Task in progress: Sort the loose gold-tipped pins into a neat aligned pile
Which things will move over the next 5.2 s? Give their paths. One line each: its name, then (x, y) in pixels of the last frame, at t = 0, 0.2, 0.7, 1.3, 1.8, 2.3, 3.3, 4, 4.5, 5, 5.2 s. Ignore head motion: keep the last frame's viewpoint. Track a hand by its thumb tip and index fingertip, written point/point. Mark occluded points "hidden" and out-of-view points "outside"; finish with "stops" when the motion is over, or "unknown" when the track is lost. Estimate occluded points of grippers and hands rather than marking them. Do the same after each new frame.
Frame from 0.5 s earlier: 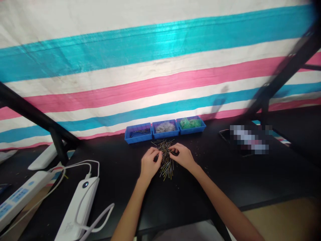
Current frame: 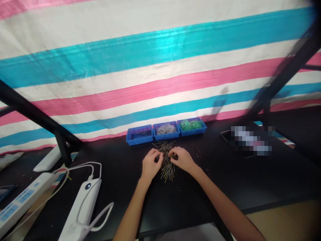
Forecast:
left hand: (163, 154)/(164, 156) (161, 154)/(162, 156) (164, 157)/(165, 155) (167, 155)/(168, 153) (167, 156)/(167, 154) (165, 157)/(166, 155) (162, 148)/(161, 148) (160, 149)/(159, 144) (161, 152)/(161, 149) stops
right hand: (173, 159)/(171, 157) (174, 158)/(170, 156) (173, 155)/(170, 152) (168, 153)/(167, 148) (168, 152)/(166, 151) (168, 152)/(168, 153) (171, 152)/(170, 150) (170, 161)/(168, 151) (186, 143)/(185, 136) (225, 142)/(232, 136) (234, 142)/(235, 136)

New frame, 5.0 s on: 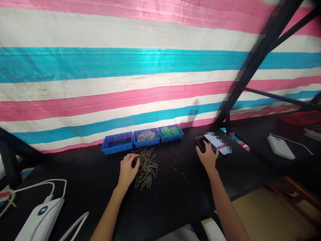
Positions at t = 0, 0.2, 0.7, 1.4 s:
right hand: (198, 147)/(204, 141) (204, 146)/(206, 142) (222, 155)/(220, 153) (224, 155)/(221, 155)

